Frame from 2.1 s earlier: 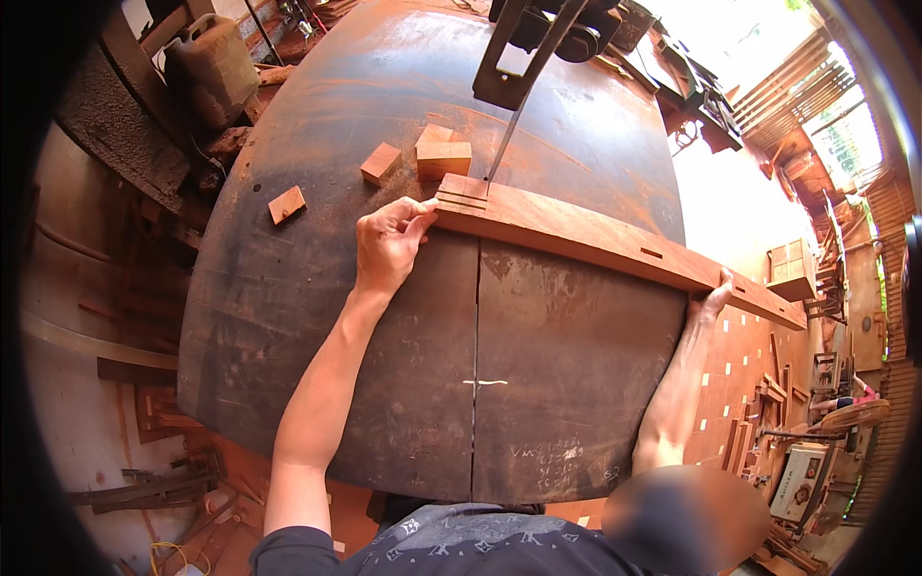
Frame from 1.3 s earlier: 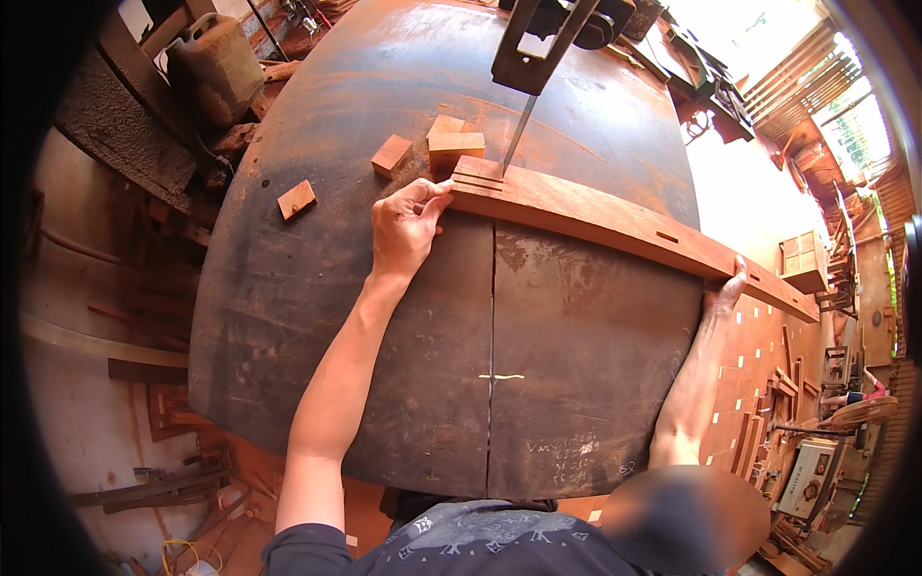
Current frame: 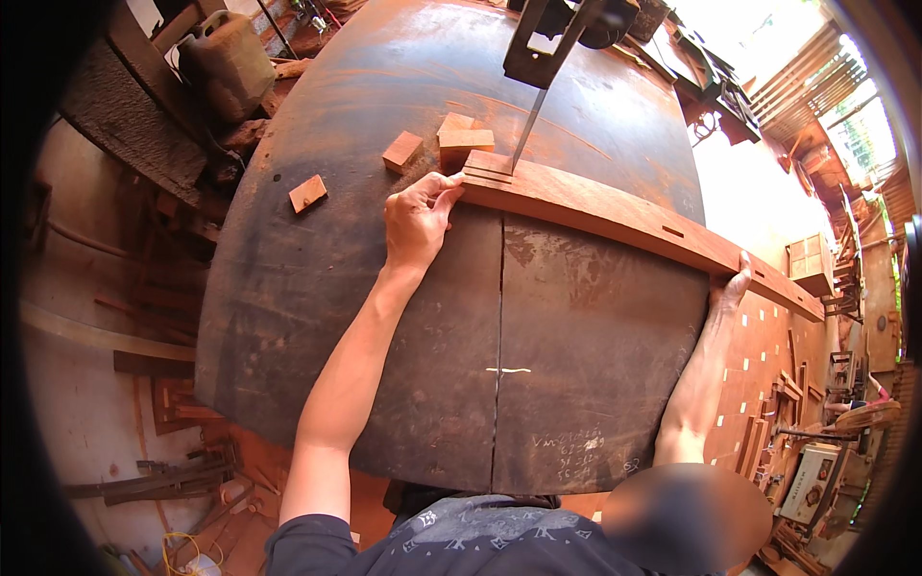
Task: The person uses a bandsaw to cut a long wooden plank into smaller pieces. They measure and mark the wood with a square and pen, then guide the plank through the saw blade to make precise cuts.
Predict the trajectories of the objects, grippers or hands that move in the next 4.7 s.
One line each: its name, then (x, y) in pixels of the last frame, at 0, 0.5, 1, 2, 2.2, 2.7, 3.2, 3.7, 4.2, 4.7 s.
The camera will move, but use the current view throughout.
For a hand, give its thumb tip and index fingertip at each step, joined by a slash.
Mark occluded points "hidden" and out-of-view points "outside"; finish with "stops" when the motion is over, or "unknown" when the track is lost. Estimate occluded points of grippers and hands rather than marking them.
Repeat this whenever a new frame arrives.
long wooden plank: (648, 225) (654, 231) (659, 222) (659, 224) (658, 223) (658, 224) (657, 225) (659, 226) (665, 230) (671, 236)
left hand: (458, 185)/(459, 177) (463, 191)/(466, 192) (485, 189)/(480, 190) (484, 190)/(476, 192) (482, 189)/(475, 192) (482, 190)/(474, 193) (478, 184)/(475, 183) (483, 184)/(475, 186) (479, 182)/(472, 183) (489, 203)/(477, 193)

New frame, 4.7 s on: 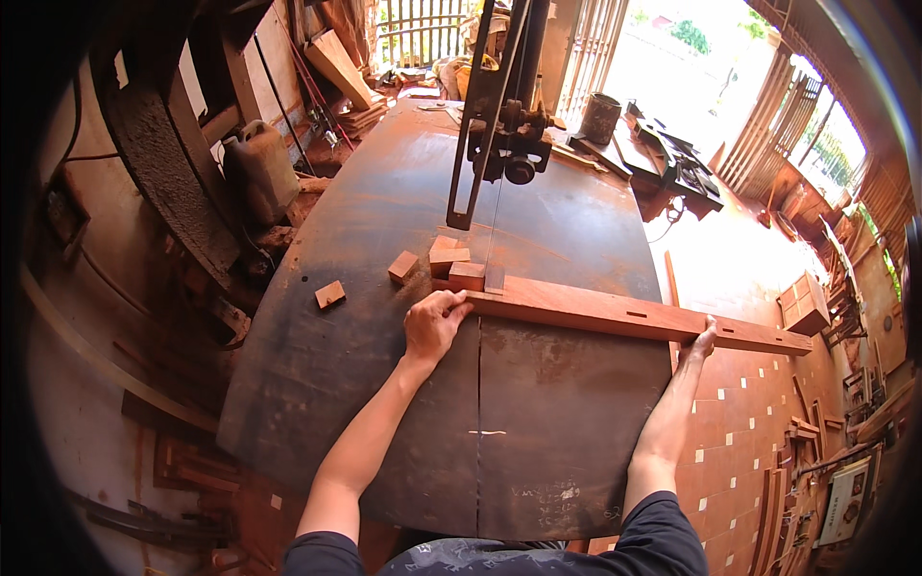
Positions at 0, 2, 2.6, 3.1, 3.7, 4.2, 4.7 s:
long wooden plank: (630, 317) (394, 394) (551, 382) (559, 377) (589, 354) (612, 330) (603, 323)
left hand: (471, 308)/(461, 300) (319, 381)/(323, 368) (355, 369)/(343, 343) (354, 366)/(351, 358) (401, 362)/(398, 359) (447, 334)/(440, 332) (445, 320)/(436, 317)
right hand: (712, 314)/(703, 314) (556, 422)/(578, 380) (632, 398)/(657, 367) (696, 390)/(712, 394) (717, 336)/(699, 333) (724, 320)/(708, 315) (715, 318)/(700, 310)

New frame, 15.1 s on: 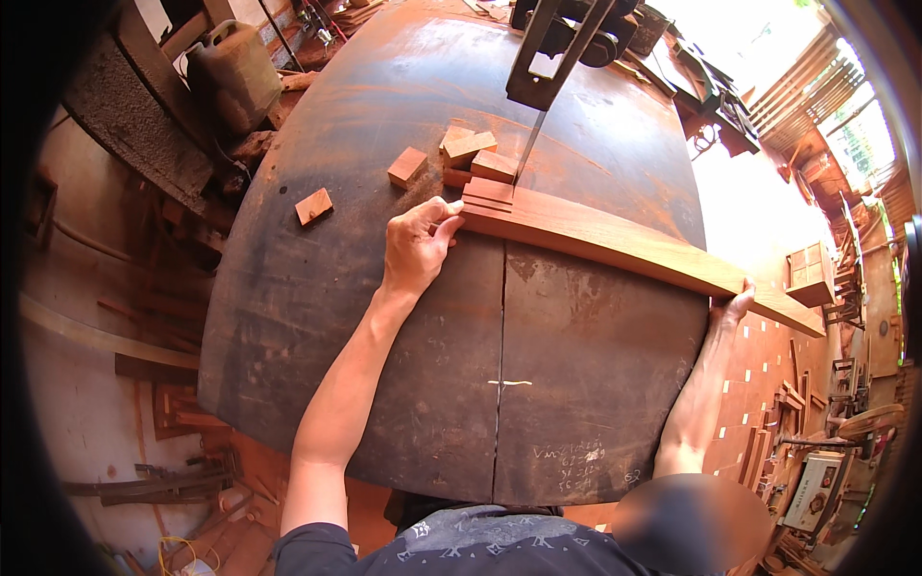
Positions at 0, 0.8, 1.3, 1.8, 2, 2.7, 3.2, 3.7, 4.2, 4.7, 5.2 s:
long wooden plank: (645, 248) (643, 241) (644, 239) (645, 236) (644, 236) (638, 248) (594, 300) (656, 299) stops
left hand: (458, 216)/(453, 215) (459, 206)/(457, 206) (459, 205)/(459, 198) (459, 203)/(460, 194) (458, 203)/(459, 192) (467, 230)/(449, 220) (289, 330)/(283, 308) (525, 425)/(539, 401) (666, 420)/(648, 408) (646, 432)/(622, 421) (741, 367)/(730, 367)
right hand: (747, 276)/(733, 263) (747, 269)/(733, 256) (747, 267)/(733, 254) (747, 265)/(733, 253) (746, 265)/(731, 252) (741, 271)/(726, 258) (693, 365)/(697, 368) (655, 401)/(663, 400) (647, 475)/(634, 473) (680, 514)/(671, 516) (758, 450)/(750, 454)

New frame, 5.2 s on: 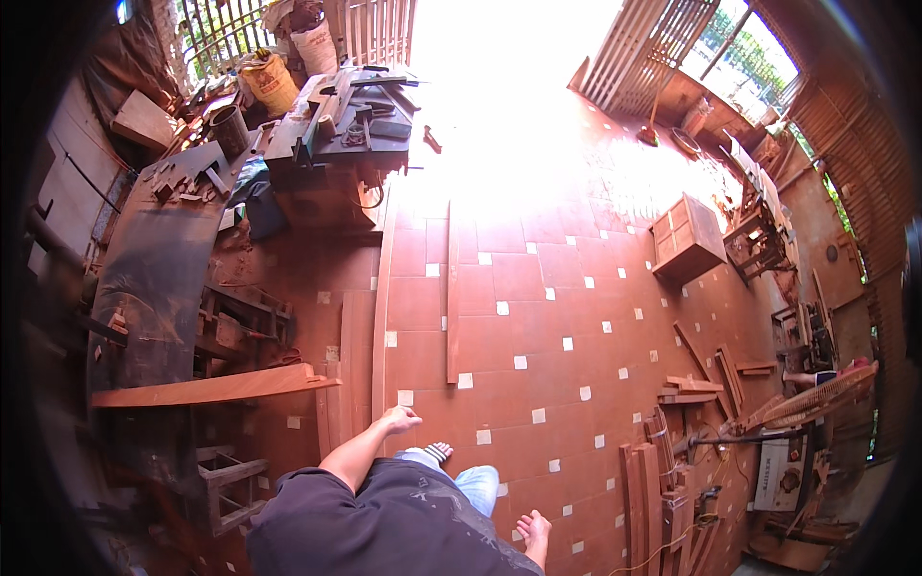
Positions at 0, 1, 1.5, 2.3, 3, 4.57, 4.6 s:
long wooden plank: (216, 389) (216, 389) (216, 389) (216, 389) (216, 389) (185, 366) (189, 366)
metal triangular square: hidden (418, 70) (413, 74) (424, 72) (546, 347) outside outside
left hand: (421, 420)/(415, 418) (454, 226)/(451, 232) (467, 174)/(464, 182) (477, 153)/(470, 162) (532, 344)/(521, 348) outside outside
right hand: (531, 509)/(528, 511) (511, 145)/(512, 150) (407, 95)/(410, 102) (417, 90)/(421, 90) (544, 331)/(534, 343) (177, 395)/(169, 371) (179, 396)/(173, 373)

